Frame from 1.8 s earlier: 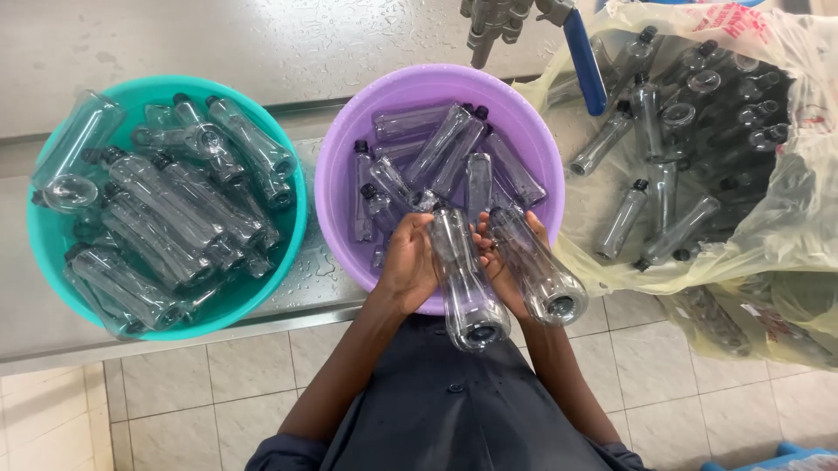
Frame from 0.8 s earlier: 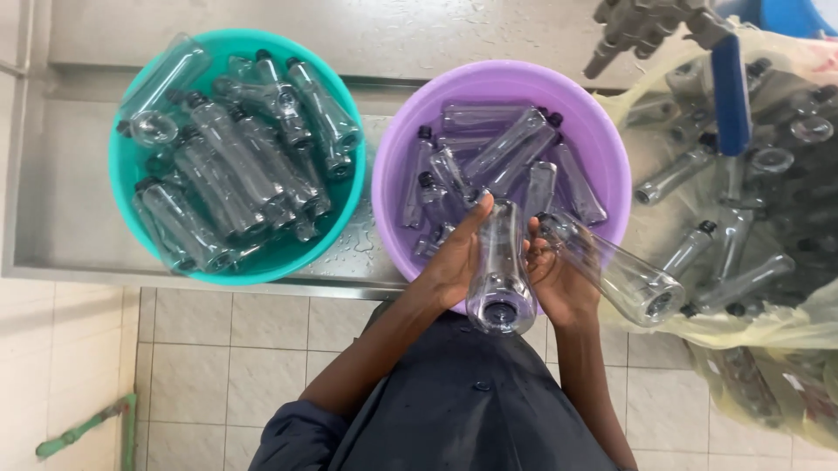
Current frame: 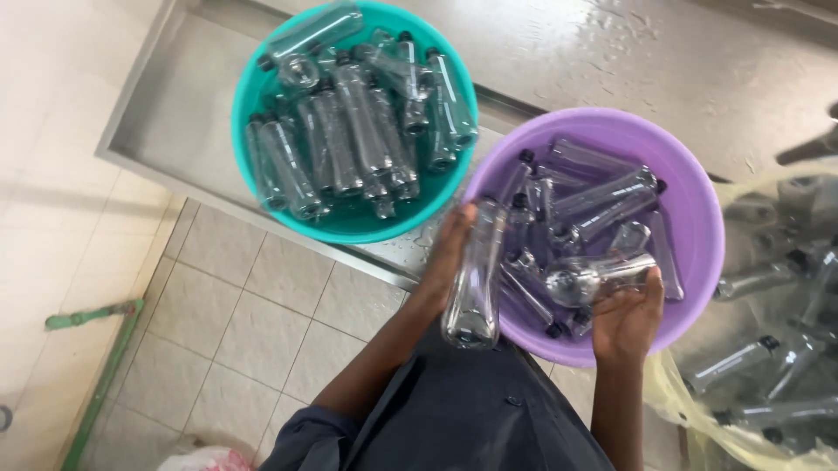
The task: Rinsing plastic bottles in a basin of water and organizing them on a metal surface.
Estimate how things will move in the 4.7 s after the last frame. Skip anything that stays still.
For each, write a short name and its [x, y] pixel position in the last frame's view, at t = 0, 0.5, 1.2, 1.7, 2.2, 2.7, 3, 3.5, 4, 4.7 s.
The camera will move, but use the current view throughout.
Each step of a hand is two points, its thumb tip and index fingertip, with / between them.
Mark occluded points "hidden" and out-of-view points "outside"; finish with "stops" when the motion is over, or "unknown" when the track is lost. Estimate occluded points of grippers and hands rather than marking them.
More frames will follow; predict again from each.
teal plastic basin of bottles: [354, 122] [354, 122] [354, 122] [356, 123] [348, 94] outside outside outside outside outside
clear plastic bottle with black neck: [477, 272] [292, 213] [298, 200] [302, 163] [302, 163] [302, 163] [302, 163] [302, 163] [302, 163] hidden
clear plastic bottle with black neck: [605, 275] [558, 220] [410, 195] outside outside outside outside outside outside hidden
left hand: [470, 210]/[472, 199] [335, 242]/[305, 252] [349, 234]/[284, 241] [385, 242]/[380, 238] [381, 200]/[379, 201] [346, 98]/[346, 100] [338, 35]/[338, 33] outside outside [532, 248]/[539, 237]
right hand: [654, 276]/[631, 263] [603, 209]/[610, 209] [435, 177]/[458, 160] [449, 198]/[468, 172] [532, 240]/[539, 228] [609, 271]/[615, 261] [665, 307]/[699, 313] [656, 319]/[679, 332] [645, 317]/[686, 329] [619, 287]/[643, 261]

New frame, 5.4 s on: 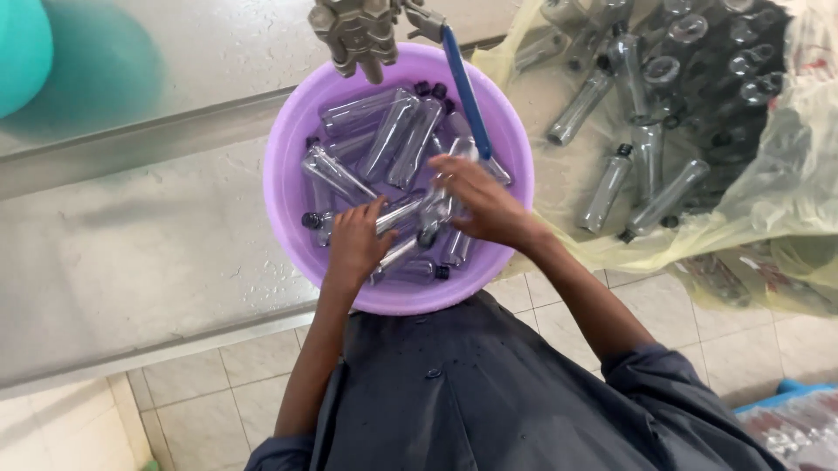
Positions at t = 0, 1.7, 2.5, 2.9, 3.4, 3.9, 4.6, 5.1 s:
left hand: [395, 237]/[384, 197] [391, 158]/[410, 156] [408, 161]/[413, 156] [418, 158]/[419, 151] [431, 159]/[422, 150] [425, 160]/[418, 153] [424, 159]/[421, 155] [419, 166]/[418, 165]
right hand: [434, 218]/[431, 187] [418, 185]/[426, 147] [417, 171]/[442, 139] [412, 176]/[440, 143] [422, 160]/[438, 136] [421, 156]/[435, 145] [417, 159]/[439, 138] [417, 155]/[453, 122]

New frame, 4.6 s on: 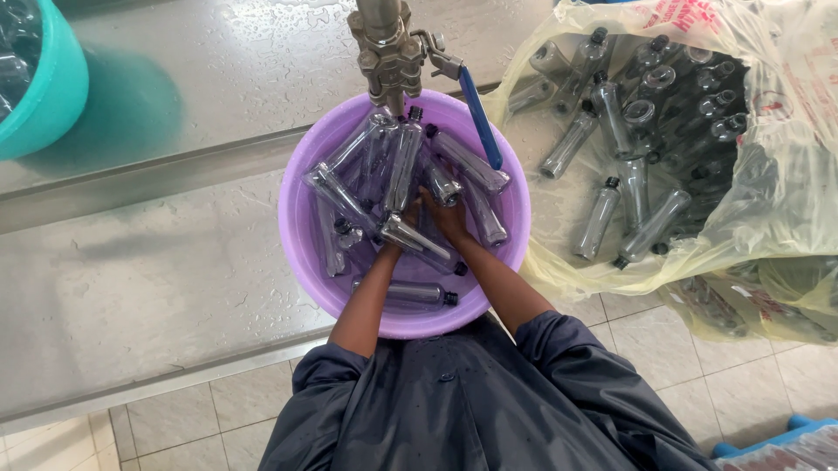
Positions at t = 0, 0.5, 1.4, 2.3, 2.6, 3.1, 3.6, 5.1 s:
clear plastic bottle with black neck: hidden hidden hidden [406, 204] [380, 185] [377, 241] [374, 304] [377, 291]
clear plastic bottle with black neck: hidden hidden hidden [450, 199] [461, 179] [433, 234] [472, 301] [453, 285]
left hand: [424, 188]/[421, 185] [418, 197]/[417, 196] [415, 184]/[417, 190] [431, 222]/[391, 172] [402, 200]/[321, 130] [367, 198]/[390, 207] [363, 246]/[395, 251] [357, 261]/[392, 264]
right hand: [418, 188]/[437, 168] [417, 183]/[450, 154] [421, 189]/[440, 161] [435, 211]/[471, 163] [438, 190]/[515, 111] [434, 193]/[436, 166] [461, 224]/[433, 238] [454, 227]/[431, 243]

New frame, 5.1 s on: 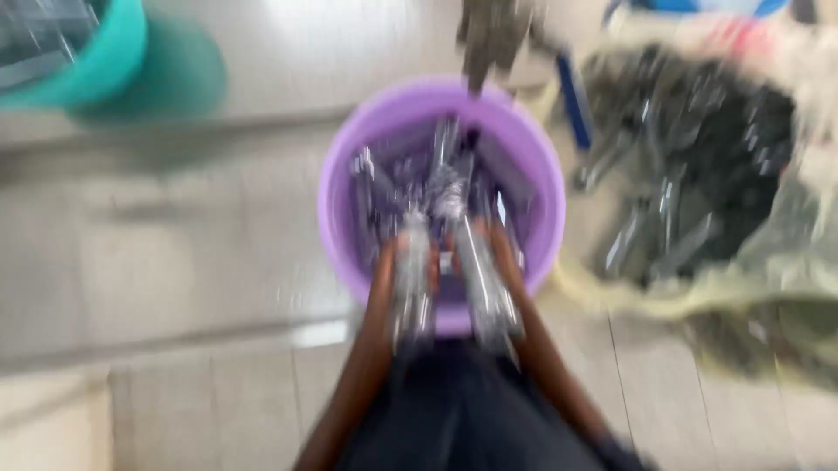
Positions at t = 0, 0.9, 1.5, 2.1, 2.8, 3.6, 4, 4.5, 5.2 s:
clear plastic bottle with black neck: [412, 281] [414, 276] [372, 284] [329, 292] [305, 285] [228, 256] [167, 220] [257, 144] [257, 144]
clear plastic bottle with black neck: [484, 285] [474, 271] [424, 273] [379, 275] [351, 255] [255, 227] [204, 228] [312, 127] [312, 127]
left hand: [397, 250]/[429, 258] [398, 232]/[439, 236] [341, 245]/[397, 235] [296, 258]/[349, 238] [270, 244]/[331, 219] [198, 235]/[244, 208] [220, 204]/[177, 201] [372, 224]/[382, 218] [467, 167]/[449, 169]
right hand: [493, 229]/[466, 243] [466, 217]/[451, 218] [447, 188]/[482, 143] [436, 184]/[474, 152] [435, 198]/[465, 155] [443, 193]/[471, 187] [441, 194]/[473, 191] [438, 191]/[465, 184] [457, 181]/[483, 154]

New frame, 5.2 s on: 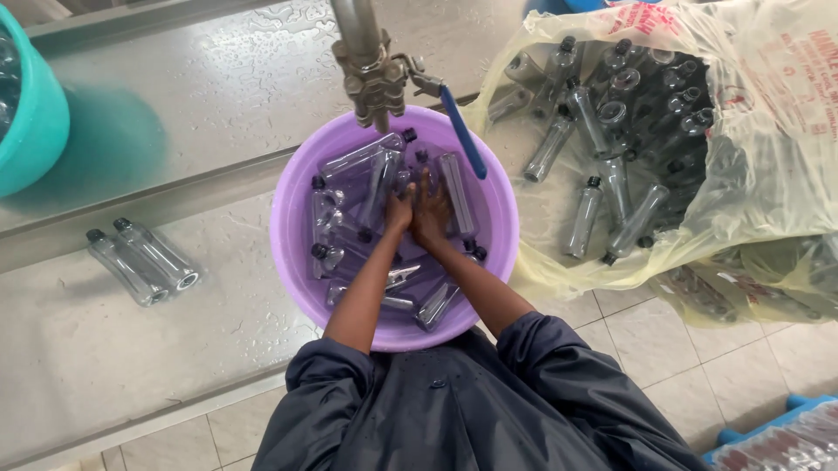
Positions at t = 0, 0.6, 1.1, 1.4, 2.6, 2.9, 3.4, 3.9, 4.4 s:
clear plastic bottle with black neck: hidden [410, 213] [409, 213] [407, 215] [377, 212] [385, 282] [375, 318] [388, 317] [405, 322]
clear plastic bottle with black neck: hidden hidden hidden hidden [420, 208] [448, 280] [462, 302] [464, 302] [478, 292]
left hand: [415, 178]/[399, 182] [404, 187]/[408, 193] [406, 187]/[405, 192] [406, 186]/[400, 190] [349, 181]/[373, 186] [371, 242]/[404, 253] [360, 266]/[395, 277] [371, 277]/[406, 283] [382, 273]/[418, 276]
right hand: [407, 193]/[426, 163] [404, 189]/[419, 179] [413, 192]/[425, 173] [416, 192]/[420, 181] [418, 188]/[427, 152] [443, 240]/[442, 223] [448, 247]/[430, 260] [446, 254]/[413, 273] [457, 252]/[424, 272]

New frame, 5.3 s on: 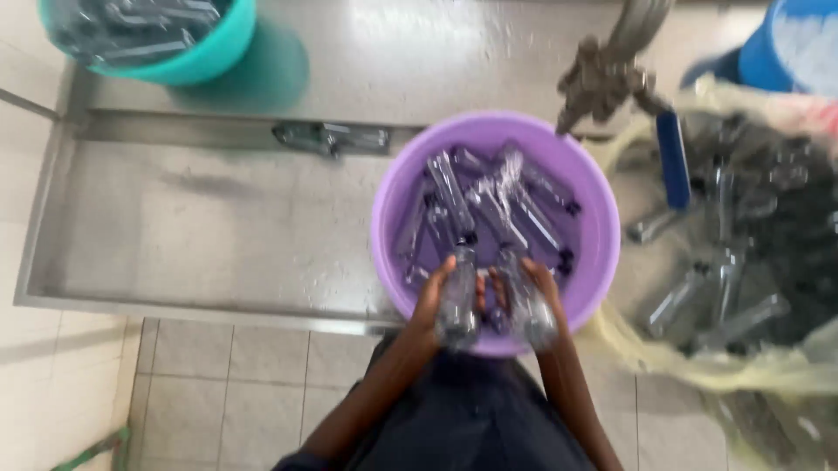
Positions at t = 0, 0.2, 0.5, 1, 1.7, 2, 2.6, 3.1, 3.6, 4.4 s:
clear plastic bottle with black neck: [458, 294] [461, 302] [451, 286] [426, 273] [238, 212] [245, 215] [296, 253] stops
clear plastic bottle with black neck: [526, 298] [533, 318] [514, 292] [470, 281] [266, 213] [295, 208] [335, 186] stops
left hand: [456, 261]/[485, 282] [459, 259]/[490, 278] [434, 247]/[481, 270] [402, 247]/[457, 244] [264, 195]/[259, 211] [292, 197]/[252, 198] [511, 265]/[505, 240] [510, 219]/[496, 207] [504, 208]/[497, 202] [508, 206]/[498, 203]
right hand: [530, 267]/[498, 276] [542, 272]/[508, 285] [531, 259]/[488, 260] [513, 254]/[506, 256] [513, 272]/[557, 264] [486, 264]/[532, 246] [496, 248]/[523, 212] [490, 245]/[532, 214] [503, 230]/[534, 210] [503, 232]/[534, 213]

